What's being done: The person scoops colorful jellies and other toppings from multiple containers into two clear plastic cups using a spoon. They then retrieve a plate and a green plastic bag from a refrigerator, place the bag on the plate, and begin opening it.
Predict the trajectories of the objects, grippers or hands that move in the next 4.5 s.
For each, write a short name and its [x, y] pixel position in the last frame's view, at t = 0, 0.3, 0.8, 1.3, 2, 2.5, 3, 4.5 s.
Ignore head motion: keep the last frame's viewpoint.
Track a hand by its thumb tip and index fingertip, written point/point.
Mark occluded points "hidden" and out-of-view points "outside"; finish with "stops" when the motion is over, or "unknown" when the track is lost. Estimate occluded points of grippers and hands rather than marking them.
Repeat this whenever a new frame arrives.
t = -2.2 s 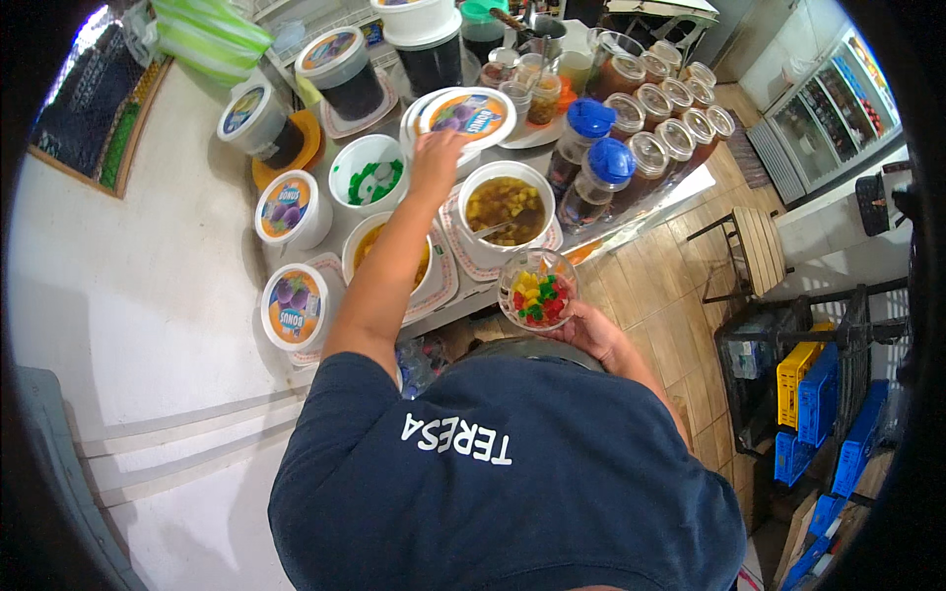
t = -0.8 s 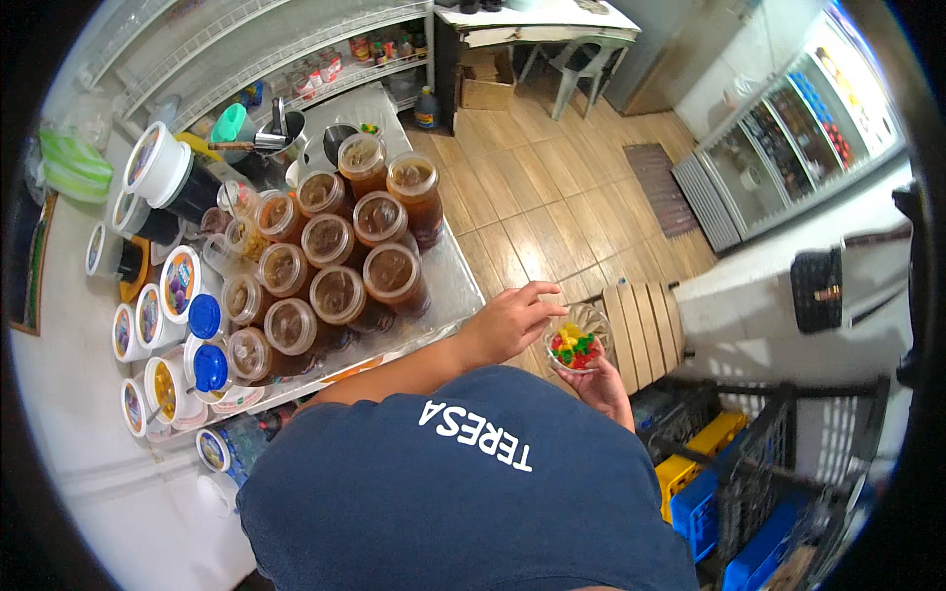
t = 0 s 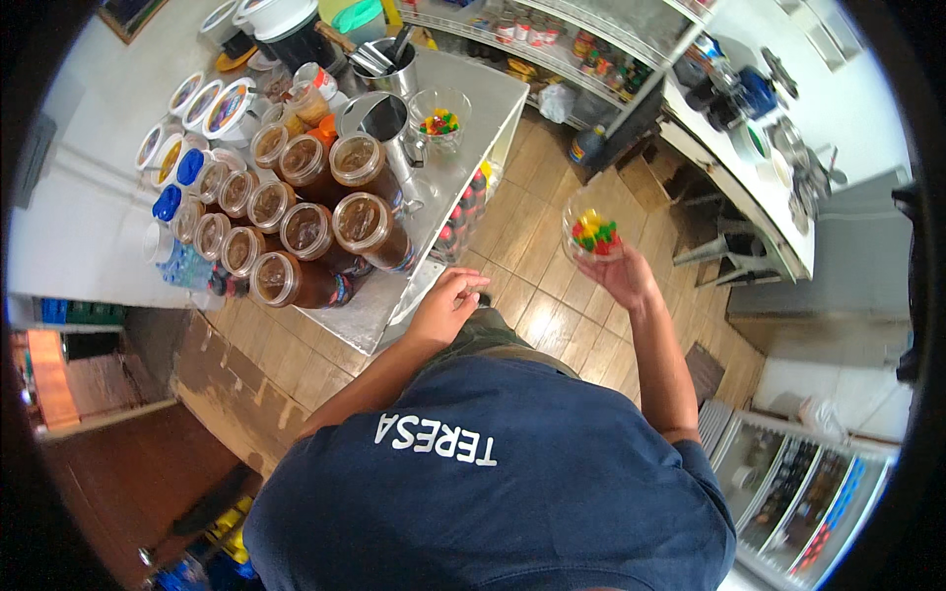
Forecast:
clear bowl of colorful jellies: [594, 229] [527, 86] [451, 73] stops
small jar of white beans: [307, 103] [307, 103] [307, 103] [287, 127] [316, 60] [437, 33] [475, 57] [468, 61]
metal spoon: hidden hidden hidden [252, 126] [298, 46] [457, 24] [483, 20] [466, 40]
left hand: [476, 295]/[487, 279] [501, 206]/[506, 190] [446, 92]/[436, 84] [300, 106]/[272, 140] [337, 38]/[289, 54] [463, 10]/outside [488, 19]/[483, 17] [442, 47]/[455, 47]
right hand: [616, 236]/[590, 230] [538, 108]/[519, 108] [468, 93]/[452, 102] [478, 37]/[464, 43] [450, 23]/[421, 19] [451, 38]/[425, 13] [492, 51]/[464, 25] [489, 57]/[462, 26]

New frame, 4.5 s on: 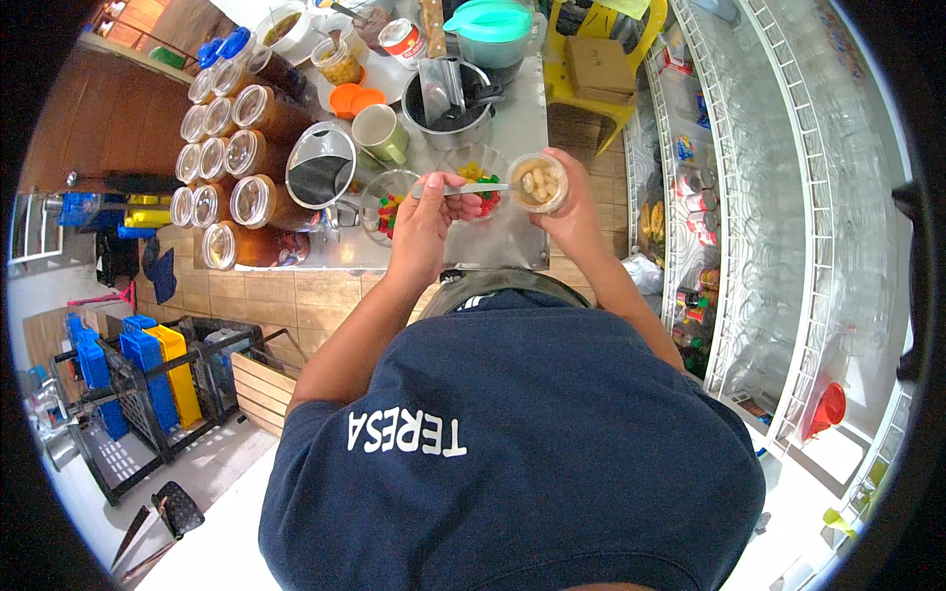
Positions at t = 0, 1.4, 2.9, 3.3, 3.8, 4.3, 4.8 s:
small jar of white beans: [537, 183] [535, 177] [428, 251] [425, 235] [445, 237] [426, 223] [365, 51]
metal spoon: [480, 188] [433, 178] [380, 246] [358, 233] [364, 226] hidden hidden
left hand: [431, 174]/[460, 182] [391, 176]/[413, 178] [322, 237]/[350, 245] [293, 232]/[322, 233] [338, 226]/[353, 223] [427, 203]/[424, 185] [376, 76]/[369, 25]
right hand: [533, 214]/[550, 155] [524, 209]/[543, 155] [443, 281]/[434, 217] [430, 275]/[434, 210] [449, 278]/[450, 214] [438, 263]/[434, 192] [407, 114]/[426, 39]

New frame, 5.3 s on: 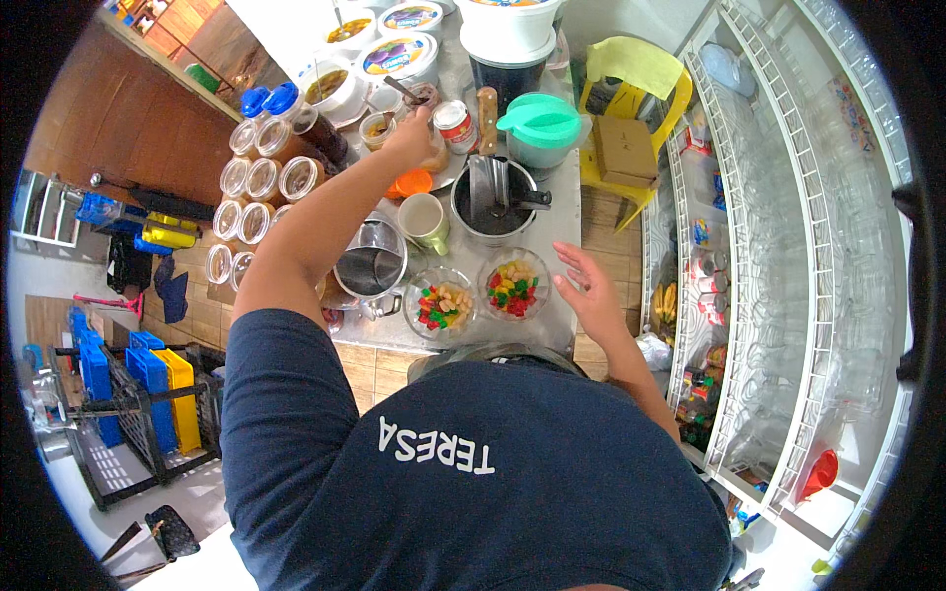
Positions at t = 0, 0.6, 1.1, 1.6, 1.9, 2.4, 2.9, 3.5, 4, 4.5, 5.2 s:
small jar of red bean paste: [423, 99] [423, 99] [427, 77] [435, 54] [601, 244] [619, 312] [603, 308] [574, 296] [564, 283] [564, 294] [558, 324]
metal spoon: [402, 90] hidden hidden [410, 44] [494, 151] [609, 346] [597, 343] [529, 315] [460, 301] [495, 310] [534, 361]
left hand: [431, 156]/[424, 117] [415, 111]/[418, 93] [424, 85]/[420, 50] [402, 64]/[421, 15] [544, 263]/[593, 221] [603, 354]/[607, 338] [592, 367]/[584, 357] [480, 295]/[505, 310] [417, 292]/[443, 300] [492, 336]/[487, 328] [525, 395]/[519, 378]
right hand: [555, 281]/[556, 246] [595, 307]/[600, 279] [593, 319]/[598, 293] [554, 301]/[582, 246] [566, 289]/[629, 228] [593, 328]/[628, 279] [584, 323]/[616, 272] [564, 322]/[585, 271] [552, 313]/[577, 262] [553, 320]/[577, 272] [558, 352]/[561, 294]

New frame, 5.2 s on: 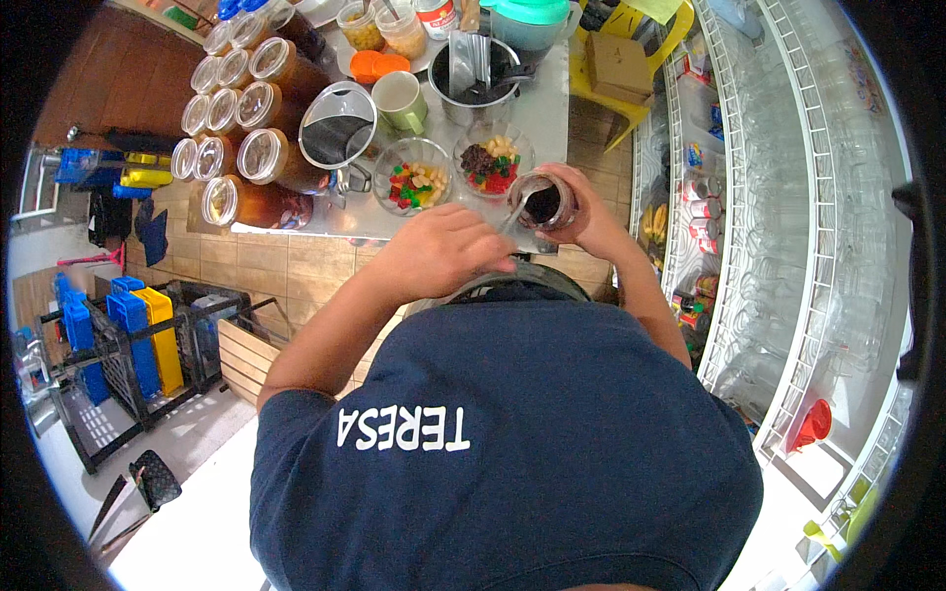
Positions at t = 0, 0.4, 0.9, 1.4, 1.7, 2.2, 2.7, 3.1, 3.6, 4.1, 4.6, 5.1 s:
small jar of red bean paste: [542, 201] [544, 204] [547, 197] [542, 185] [537, 185] [464, 190] [467, 179] [471, 170] [421, 55] outside outside outside
metal spoon: [513, 216] [523, 220] [520, 215] [479, 188] [459, 181] [355, 189] [370, 207] [329, 178] [420, 67] hidden hidden hidden
left hand: [503, 262]/[496, 244] [519, 257]/[516, 244] [514, 224]/[511, 227] [422, 166]/[455, 188] [394, 160]/[426, 176] [296, 196]/[327, 201] [360, 217]/[373, 218] [264, 184]/[293, 188] [443, 86]/[443, 13] outside [408, 1]/outside [370, 8]/outside
right hand: [542, 235]/[546, 168] [547, 238]/[543, 168] [541, 230]/[550, 161] [539, 221]/[556, 157] [524, 227]/[543, 159] [463, 236]/[468, 163] [466, 228]/[474, 161] [469, 222]/[475, 157] [429, 147]/[441, 71] [506, 85]/[554, 27] [581, 160]/[607, 132] [581, 166]/[595, 139]

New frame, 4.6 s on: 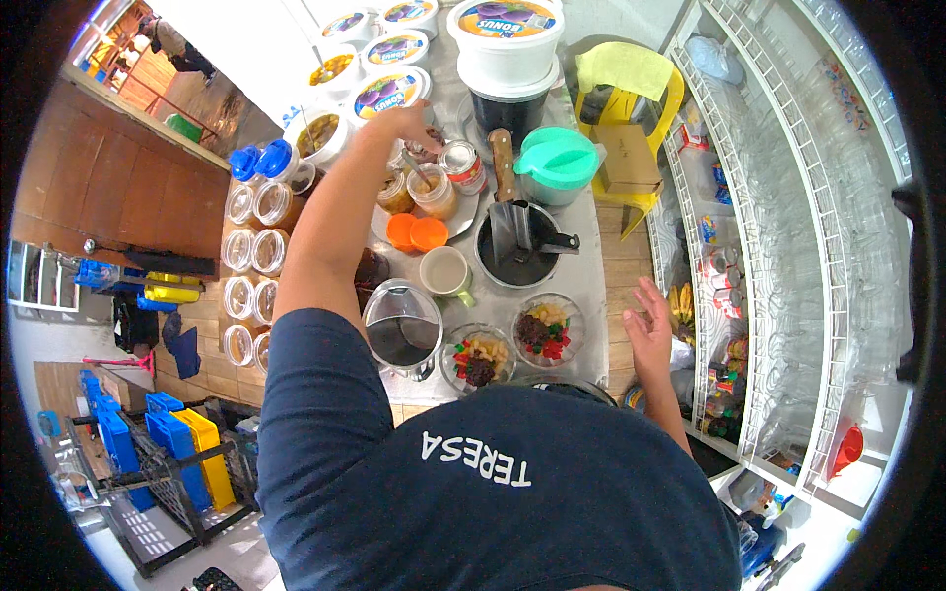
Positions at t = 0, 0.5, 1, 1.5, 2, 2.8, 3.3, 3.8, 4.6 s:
small jar of translucent white jelly: hidden [382, 149] [327, 146] [623, 340] [638, 339] [602, 329] [593, 323] [596, 324] [598, 346]
metal spoon: hidden hidden hidden hidden [651, 366] [556, 360] [500, 341] [500, 335] [596, 395]
left hand: [427, 148]/[419, 105] [389, 155]/[372, 123] [337, 155]/[313, 99] [596, 382]/[650, 333] [637, 389]/[630, 376] [505, 355]/[523, 360] [447, 342]/[465, 346] [467, 344]/[477, 344] [578, 409]/[577, 405]
right hand: [625, 316]/[644, 282] [624, 320]/[634, 290] [609, 325]/[630, 276] [589, 347]/[627, 282] [625, 353]/[656, 307] [599, 360]/[619, 308] [592, 353]/[607, 302] [596, 354]/[612, 305] [598, 376]/[618, 325]

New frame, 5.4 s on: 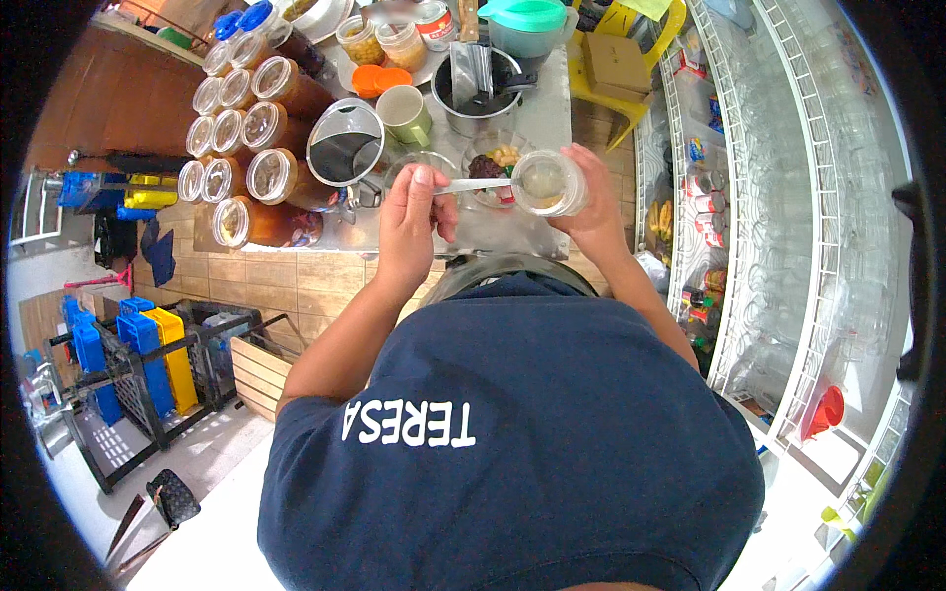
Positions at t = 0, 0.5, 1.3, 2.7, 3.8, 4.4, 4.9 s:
small jar of translucent white jelly: [548, 183] [542, 180] [534, 181] [450, 129] [363, 16] [365, 10] hidden
metal spoon: [479, 185] [522, 199] [451, 178] [427, 114] hidden hidden hidden
small jar of yellow chickpeas: [361, 41] [361, 41] [361, 41] [361, 41] [361, 41] [362, 45] outside
left hand: [424, 172]/[445, 185] [493, 198]/[498, 211] [382, 164]/[409, 176] [441, 139]/[437, 22] [363, 21]/outside [373, 41]/[353, 17] [350, 17]/outside
right hand: [550, 219]/[565, 153] [549, 213]/[563, 148] [525, 220]/[547, 156] [454, 192]/[457, 108] [581, 165]/[606, 128] [573, 166]/[583, 132] [530, 160]/[556, 99]

